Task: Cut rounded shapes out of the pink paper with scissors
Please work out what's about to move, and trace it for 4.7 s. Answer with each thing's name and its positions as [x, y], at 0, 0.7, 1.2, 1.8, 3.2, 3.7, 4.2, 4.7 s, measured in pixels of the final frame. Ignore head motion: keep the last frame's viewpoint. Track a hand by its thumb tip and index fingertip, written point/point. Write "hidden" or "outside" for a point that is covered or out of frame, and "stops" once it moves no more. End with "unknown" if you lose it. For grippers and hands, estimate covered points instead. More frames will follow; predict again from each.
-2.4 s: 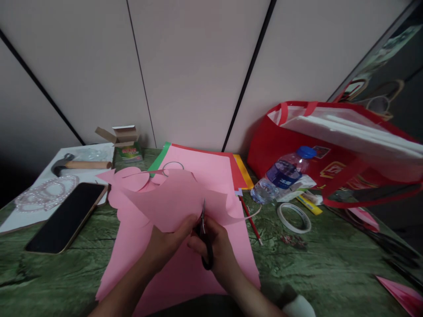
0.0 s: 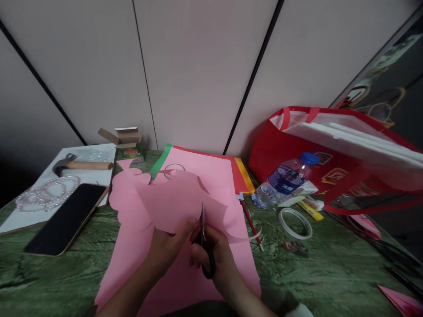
left hand: [191, 216]/[188, 225] [195, 219]/[193, 215] [196, 220]/[194, 218] [197, 222]/[194, 216] [197, 221]/[197, 225] [196, 220]/[196, 224] [194, 220]/[193, 222] [192, 216]/[190, 219]

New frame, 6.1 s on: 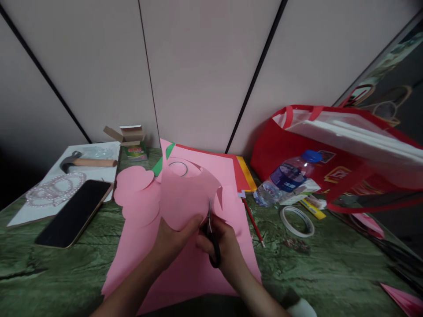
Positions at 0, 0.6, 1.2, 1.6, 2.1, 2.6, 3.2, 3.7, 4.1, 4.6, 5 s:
left hand: [198, 216]/[194, 210] [197, 214]/[194, 214] [195, 211]/[191, 219] [193, 209]/[190, 220] [197, 213]/[195, 217] [199, 215]/[197, 212] [199, 216]/[199, 220] [199, 216]/[199, 226] [197, 214]/[197, 216] [195, 212]/[194, 208] [198, 213]/[195, 224]

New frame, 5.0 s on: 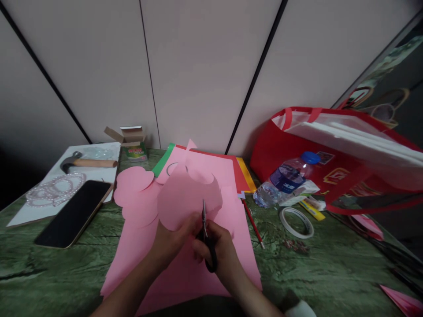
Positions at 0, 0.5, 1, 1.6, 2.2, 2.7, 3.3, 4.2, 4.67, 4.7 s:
left hand: [197, 213]/[195, 224] [200, 217]/[198, 212] [200, 217]/[199, 213] [200, 216]/[199, 222] [196, 215]/[195, 219] [193, 210]/[191, 213] [200, 216]/[197, 212] [200, 215]/[198, 220] stops

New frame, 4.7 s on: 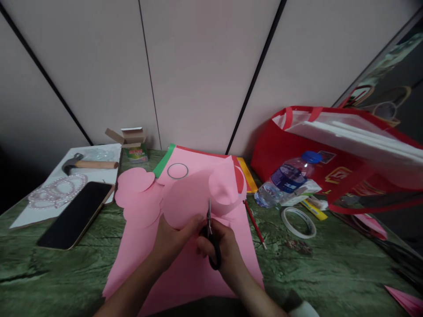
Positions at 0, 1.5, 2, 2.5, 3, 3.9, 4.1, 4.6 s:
left hand: [200, 215]/[197, 219] [200, 214]/[196, 219] [202, 218]/[201, 214] [204, 218]/[203, 218] [204, 218]/[203, 225] [195, 213]/[193, 213] [194, 212]/[193, 212] [200, 218]/[198, 216]

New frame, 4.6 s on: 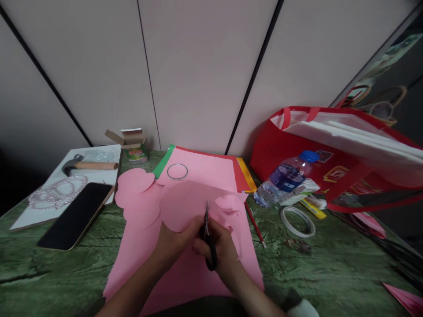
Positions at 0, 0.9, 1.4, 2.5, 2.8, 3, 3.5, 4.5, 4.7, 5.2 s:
left hand: [200, 217]/[198, 216] [201, 217]/[201, 221] [202, 217]/[201, 227] [195, 214]/[194, 216] [199, 215]/[196, 217] [200, 217]/[196, 213] [201, 217]/[199, 224] [196, 214]/[194, 216] [196, 215]/[194, 214] [199, 217]/[196, 206]

